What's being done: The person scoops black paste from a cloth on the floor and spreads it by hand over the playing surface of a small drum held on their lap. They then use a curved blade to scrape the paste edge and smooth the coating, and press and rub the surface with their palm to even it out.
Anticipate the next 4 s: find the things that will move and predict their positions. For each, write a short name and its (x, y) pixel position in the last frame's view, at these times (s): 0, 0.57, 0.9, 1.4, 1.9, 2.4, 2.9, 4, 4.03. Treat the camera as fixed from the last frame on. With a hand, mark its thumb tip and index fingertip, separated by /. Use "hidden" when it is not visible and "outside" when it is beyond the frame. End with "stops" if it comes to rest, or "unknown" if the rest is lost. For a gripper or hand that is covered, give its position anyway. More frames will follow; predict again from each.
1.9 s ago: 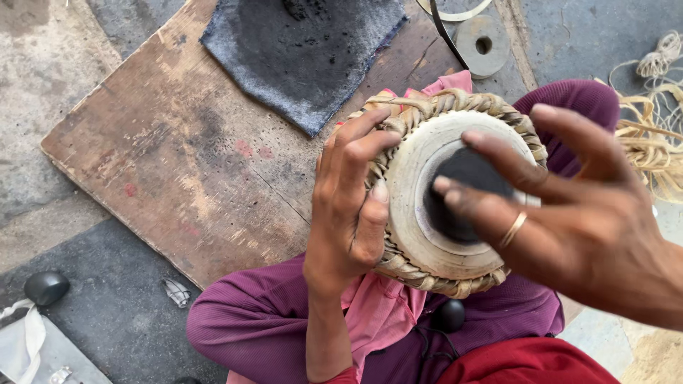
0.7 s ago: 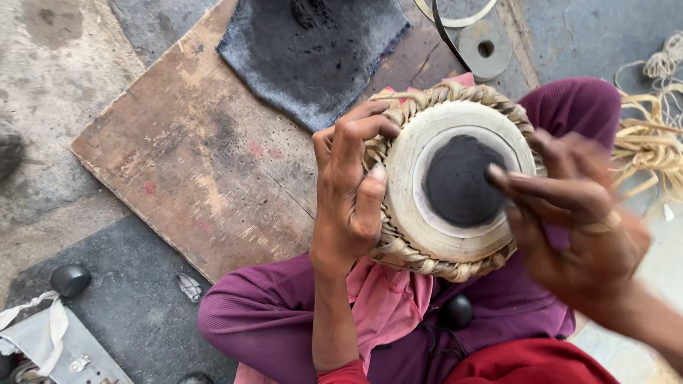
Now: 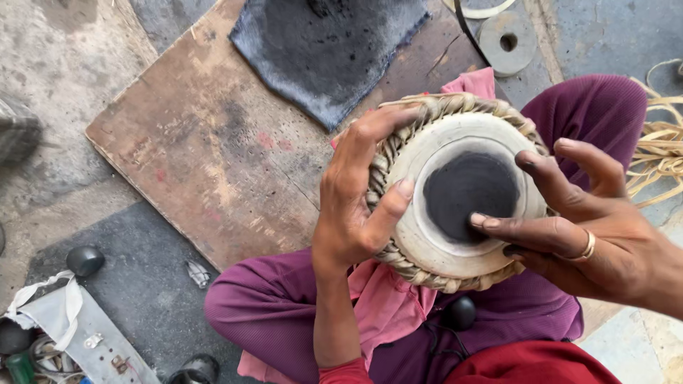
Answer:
small drum with black centre: (461, 192) (464, 190) (463, 187) (461, 191) (468, 188) (481, 184) (475, 189) stops
left hand: (410, 187)/(407, 122) (409, 178)/(406, 120) (409, 177)/(406, 119) (402, 180)/(402, 125) (410, 185)/(407, 128) (433, 197)/(421, 146) (423, 207)/(430, 144) (415, 223)/(430, 170) (415, 222)/(430, 171)
right hand: (512, 247)/(489, 222) (490, 258)/(468, 234) (480, 219)/(465, 193) (510, 252)/(496, 232) (478, 254)/(456, 229) (534, 218)/(522, 193) (513, 247)/(499, 234) (517, 256)/(510, 243) (513, 253)/(505, 243)

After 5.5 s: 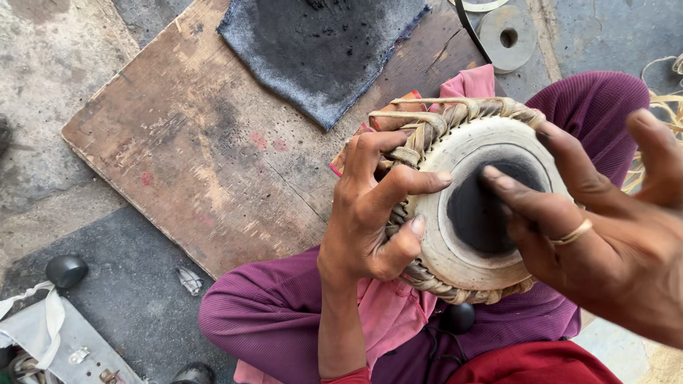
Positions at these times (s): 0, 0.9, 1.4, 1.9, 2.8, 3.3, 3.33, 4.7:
small drum with black centre: (482, 197) (487, 198) (492, 200) (490, 200) (492, 197) (463, 180) (461, 181) (481, 192)
left hand: (422, 230)/(437, 180) (420, 226)/(435, 180) (413, 221)/(434, 186) (413, 216)/(436, 183) (407, 215)/(423, 182) (383, 200)/(360, 155) (387, 200)/(356, 143) (417, 201)/(415, 148)
right hand: (522, 214)/(504, 183) (518, 267)/(484, 217) (549, 267)/(546, 244) (522, 275)/(497, 241) (550, 246)/(567, 213) (536, 150)/(576, 97) (535, 154)/(563, 101) (552, 225)/(545, 188)

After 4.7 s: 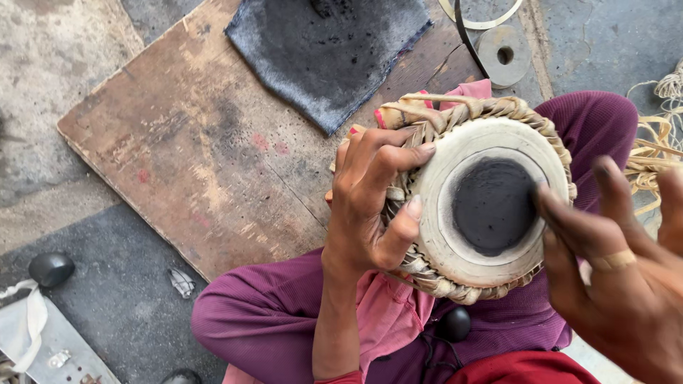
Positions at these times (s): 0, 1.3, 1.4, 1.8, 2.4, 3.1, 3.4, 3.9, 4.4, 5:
small drum with black centre: (482, 198) (473, 191) (473, 193) (468, 198) (469, 198) (476, 197) (475, 195) (467, 193) (423, 177) (417, 177)
curved dark metal blade: (463, 35) (463, 35) (463, 35) (463, 35) (463, 35) (463, 35) (463, 35) (463, 35) (463, 35) (436, 12)
left hand: (420, 206)/(418, 154) (406, 193)/(404, 146) (404, 192)/(402, 143) (397, 198)/(395, 141) (398, 202)/(393, 150) (407, 201)/(402, 151) (409, 202)/(407, 149) (397, 197)/(393, 144) (353, 188)/(346, 135) (330, 191)/(331, 149)
right hand: (547, 234)/(541, 198) (519, 259)/(520, 214) (501, 273)/(520, 216) (474, 258)/(512, 208) (506, 313)/(579, 290) (481, 271)/(511, 242) (461, 255)/(465, 234) (471, 276)/(546, 254) (477, 62)/(491, 21) (431, 11)/(441, 6)

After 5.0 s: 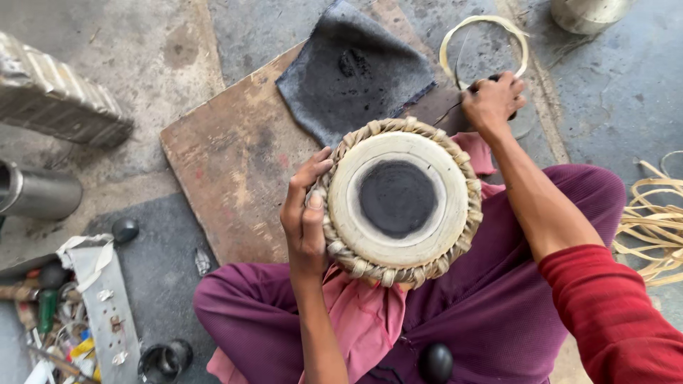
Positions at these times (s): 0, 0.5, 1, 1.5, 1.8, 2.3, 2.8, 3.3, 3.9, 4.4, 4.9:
curved dark metal blade: (459, 81) (461, 80) (610, 114) (643, 177) (588, 142) (589, 139) (580, 193) (573, 169) (461, 136) (468, 192) (571, 47)
left hand: (318, 199)/(327, 167) (336, 230)/(341, 206) (488, 248)/(478, 189) (501, 214)/(488, 210) (451, 213)/(451, 207) (430, 211)/(431, 220) (438, 227)/(433, 233) (437, 220)/(430, 235) (387, 239)/(388, 250) (428, 233)/(418, 229) (359, 16)/(348, 15)
right hand: (461, 82)/(472, 78) (457, 80)/(467, 75) (639, 83)/(622, 95) (571, 208)/(532, 185) (516, 199)/(489, 133) (495, 198)/(481, 141) (508, 233)/(482, 156) (502, 219)/(483, 161) (414, 211)/(413, 194) (448, 244)/(455, 243) (548, 93)/(562, 101)

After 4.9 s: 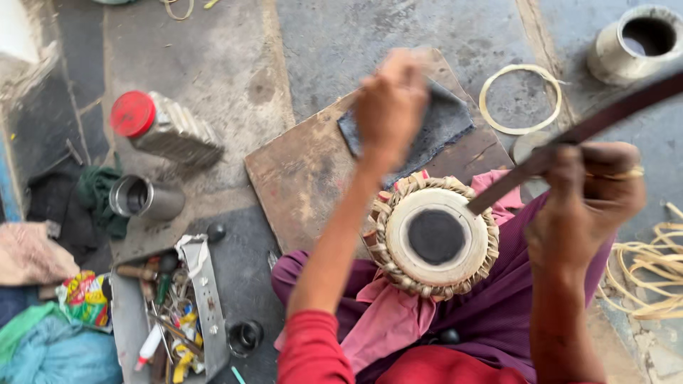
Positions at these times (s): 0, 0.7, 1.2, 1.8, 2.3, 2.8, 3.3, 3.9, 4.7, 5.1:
curved dark metal blade: (576, 134) (586, 258) (526, 239) (434, 189) (447, 247) (435, 212) (443, 226) (452, 219) (450, 223) (447, 226)
left hand: (411, 80)/(402, 78) (365, 286)/(364, 273) (413, 292)/(413, 282) (372, 219)/(372, 214) (382, 266)/(393, 247) (384, 263)/(392, 242) (383, 284)/(399, 261) (375, 249)/(398, 228) (370, 226)/(394, 216) (378, 233)/(386, 222)
right hand: (566, 155)/(577, 162) (594, 262)/(577, 267) (579, 268)/(605, 259) (494, 218)/(495, 203) (515, 262)/(490, 251) (498, 222)/(475, 211) (519, 243)/(492, 233) (519, 251)/(502, 237) (498, 277)/(492, 258) (502, 261)/(494, 250)

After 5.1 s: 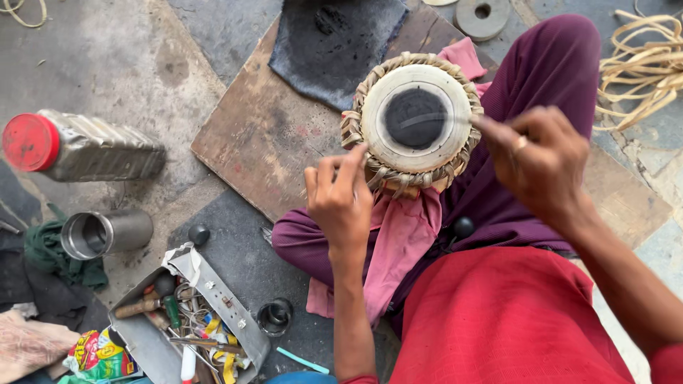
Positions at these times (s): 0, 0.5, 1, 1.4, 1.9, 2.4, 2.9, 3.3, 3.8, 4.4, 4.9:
small drum with black centre: (412, 122) (412, 122) (412, 122) (412, 122) (412, 122) (412, 122) (412, 122) (412, 122) (412, 122) (412, 122) (384, 136)
curved dark metal blade: (422, 118) (421, 143) (398, 98) (413, 112) (433, 141) (441, 85) (454, 69) (479, 71) (481, 88) (232, 243) (372, 236)
left hand: (358, 158)/(361, 142) (374, 184)/(375, 166) (386, 179)/(379, 150) (391, 187)/(385, 158) (406, 203)/(400, 177) (435, 188)/(427, 167) (455, 178)/(450, 164) (476, 183)/(466, 163) (470, 196)/(463, 176) (313, 273)/(302, 266) (368, 256)/(335, 261)
right hand: (485, 130)/(475, 121) (505, 131)/(470, 129) (472, 75)/(449, 78) (472, 87)/(454, 85) (501, 103)/(475, 111) (479, 128)/(516, 54) (452, 136)/(480, 48) (476, 94)/outside (503, 29)/outside outside (405, 86)/(389, 69)

